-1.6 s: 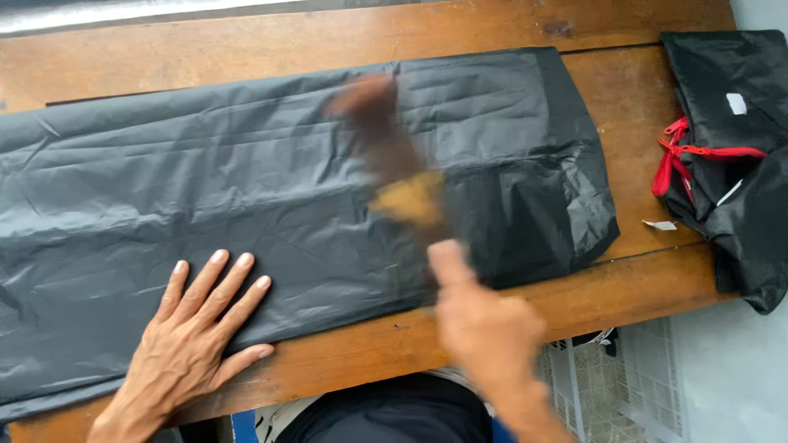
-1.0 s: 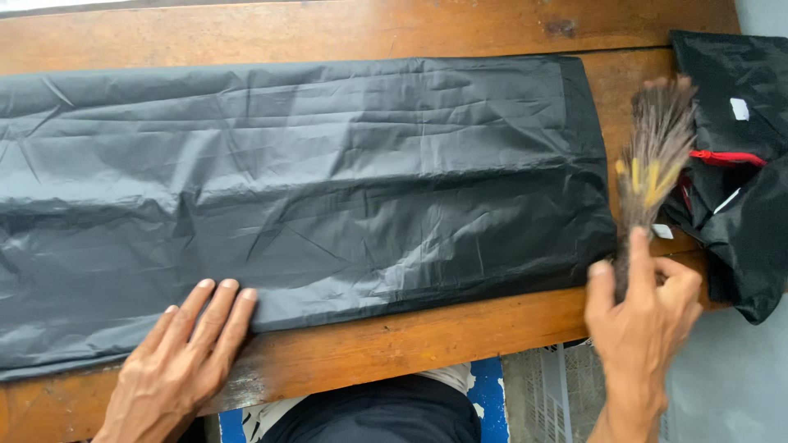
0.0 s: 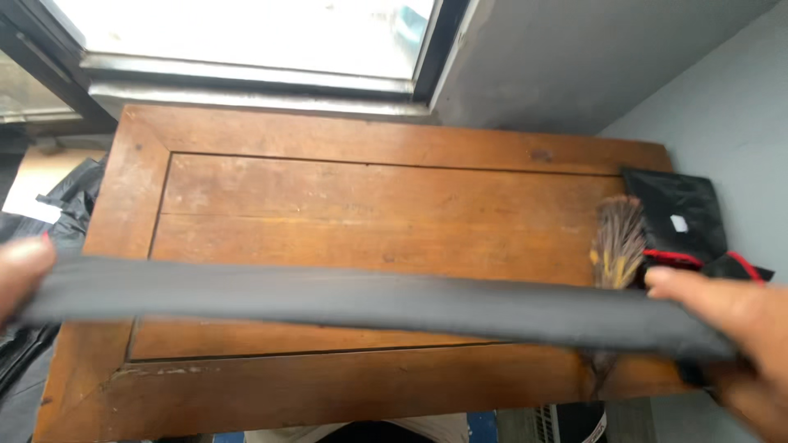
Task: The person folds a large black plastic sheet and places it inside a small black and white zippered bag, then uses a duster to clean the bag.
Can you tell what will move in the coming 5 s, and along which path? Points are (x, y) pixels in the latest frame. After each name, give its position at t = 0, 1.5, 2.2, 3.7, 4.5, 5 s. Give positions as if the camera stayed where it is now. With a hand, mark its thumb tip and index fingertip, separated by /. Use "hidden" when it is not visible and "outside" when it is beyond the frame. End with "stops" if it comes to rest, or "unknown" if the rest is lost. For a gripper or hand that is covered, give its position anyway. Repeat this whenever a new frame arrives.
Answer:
large folded black plastic sheet: (369, 302) (331, 237) (295, 257) stops
brown and yellow feather duster: (616, 268) (616, 268) (616, 268) (531, 256) (581, 250) (586, 266)
right hand: (694, 355)/(644, 275) (488, 277)/(493, 243) (500, 283)/(514, 255) (542, 308)/(545, 278) (527, 259)/(546, 236) (425, 227)/(438, 192)

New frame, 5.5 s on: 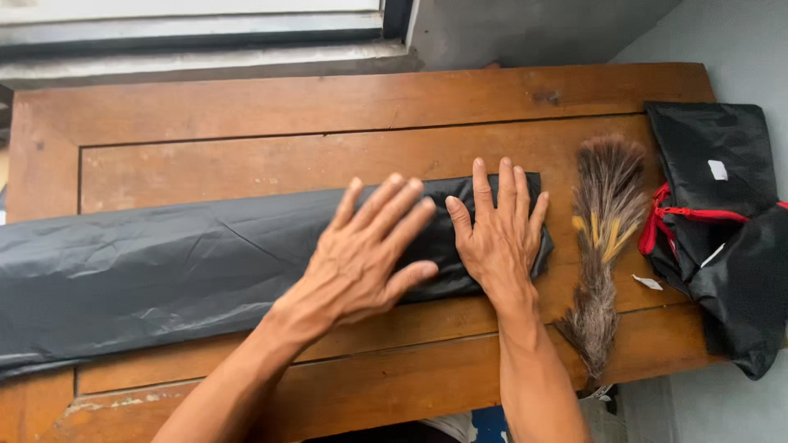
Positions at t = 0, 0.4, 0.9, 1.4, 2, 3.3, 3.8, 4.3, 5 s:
large folded black plastic sheet: (234, 266) (234, 266) (234, 266) (234, 266) (275, 268) (274, 266) (274, 266) (274, 266) (282, 257)
brown and yellow feather duster: (601, 244) (601, 244) (601, 244) (601, 244) (601, 244) (597, 255) (524, 266) (528, 261) (512, 245)
left hand: (432, 273)/(426, 207) (413, 276)/(389, 186) (422, 286)/(384, 183) (429, 282)/(391, 181) (385, 304)/(353, 205) (384, 318)/(362, 212) (390, 313)/(366, 211) (392, 314)/(369, 211) (368, 305)/(343, 210)
right hand: (451, 204)/(480, 163) (394, 214)/(451, 157) (400, 221)/(443, 164) (438, 204)/(481, 157) (439, 222)/(484, 176) (550, 296)/(590, 263) (511, 297)/(519, 261) (529, 289)/(533, 259) (494, 284)/(502, 246)

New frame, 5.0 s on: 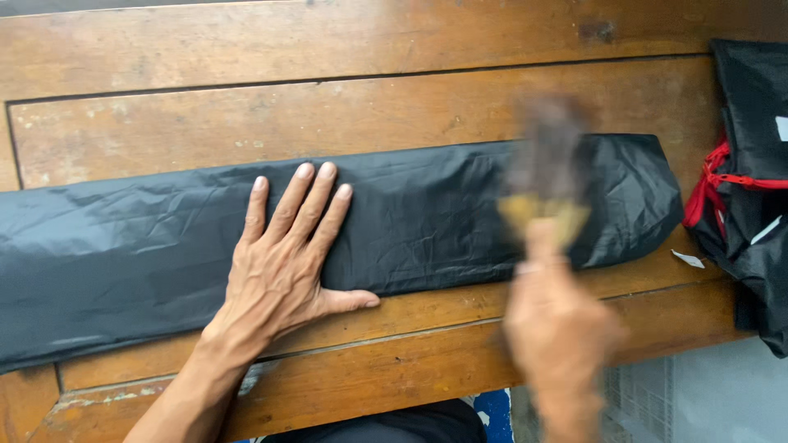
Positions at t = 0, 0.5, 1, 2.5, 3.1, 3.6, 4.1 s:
large folded black plastic sheet: (277, 240) (303, 233) (327, 232) stops
brown and yellow feather duster: (544, 219) (548, 216) (565, 206) (335, 260) (320, 271) (339, 262) (417, 225)
left hand: (382, 299)/(349, 187) (394, 294)/(358, 180) (378, 294)/(345, 183) (345, 311)/(309, 200) (336, 313)/(296, 200) (318, 295)/(293, 200) (305, 326)/(227, 205)
right hand: (526, 270)/(537, 225) (525, 269)/(534, 227) (543, 253)/(555, 212) (369, 308)/(367, 256) (344, 320)/(335, 270) (359, 310)/(357, 260) (400, 280)/(407, 231)

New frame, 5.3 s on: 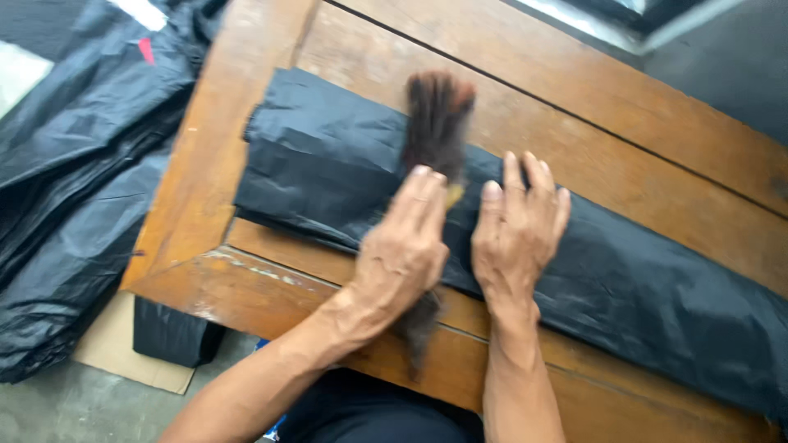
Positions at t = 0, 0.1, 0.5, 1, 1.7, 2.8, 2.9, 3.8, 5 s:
large folded black plastic sheet: (492, 228) (492, 228) (492, 228) (492, 228) (536, 229) (482, 210) stops
brown and yellow feather duster: (428, 197) (355, 170) (394, 219) (390, 225) (439, 235) (508, 173) (574, 219) (643, 300) (604, 277)
left hand: (426, 233)/(437, 187) (363, 209)/(370, 161) (397, 246)/(413, 206) (390, 287)/(424, 219) (449, 256)/(473, 229) (530, 165)/(546, 145) (587, 206)/(599, 196) (594, 274)/(600, 222) (579, 211)/(587, 180)
right hand: (487, 184)/(507, 153) (480, 186)/(503, 155) (475, 188)/(501, 157) (552, 331)/(535, 275) (620, 284)/(582, 261) (539, 247)/(573, 210) (573, 263)/(587, 219) (618, 357)/(637, 322) (599, 331)/(611, 285)

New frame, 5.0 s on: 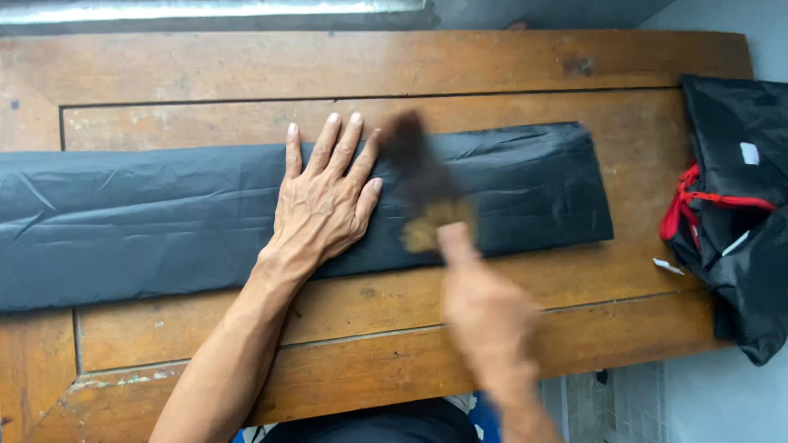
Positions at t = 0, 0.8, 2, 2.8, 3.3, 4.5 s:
large folded black plastic sheet: (265, 215) (265, 215) (265, 215) (238, 229) (282, 209) (285, 202)
brown and yellow feather duster: (440, 228) (546, 203) (592, 208) stops
left hand: (378, 184)/(371, 153) (394, 183)/(392, 132) (387, 248)/(360, 173) (381, 240)/(357, 163) (345, 201)/(341, 148) (334, 190)/(324, 136)
right hand: (460, 277)/(455, 230) (558, 250)/(564, 216) (373, 230)/(412, 161) (411, 222)/(447, 164) (294, 252)/(331, 165) (405, 210)/(452, 145)

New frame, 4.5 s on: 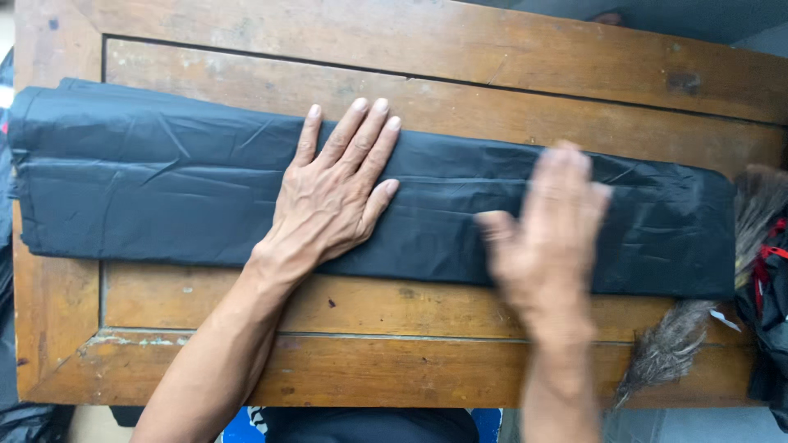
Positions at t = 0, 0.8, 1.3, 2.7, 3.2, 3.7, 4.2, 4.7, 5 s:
large folded black plastic sheet: (363, 201) (363, 201) (363, 201) (363, 201) (269, 184) (278, 187) stops
left hand: (395, 182)/(397, 120) (396, 181)/(401, 121) (405, 186)/(407, 126) (281, 163)/(231, 78) (363, 181)/(346, 109) (354, 171)/(344, 110) (359, 178)/(346, 114) stops
right hand: (476, 222)/(540, 154) (417, 205)/(464, 144) (422, 199)/(468, 143) (454, 155)/(503, 100) (397, 148)/(456, 105) (532, 170)/(593, 126) (558, 179)/(635, 132) (568, 199)/(612, 154) (696, 258)/(764, 249)

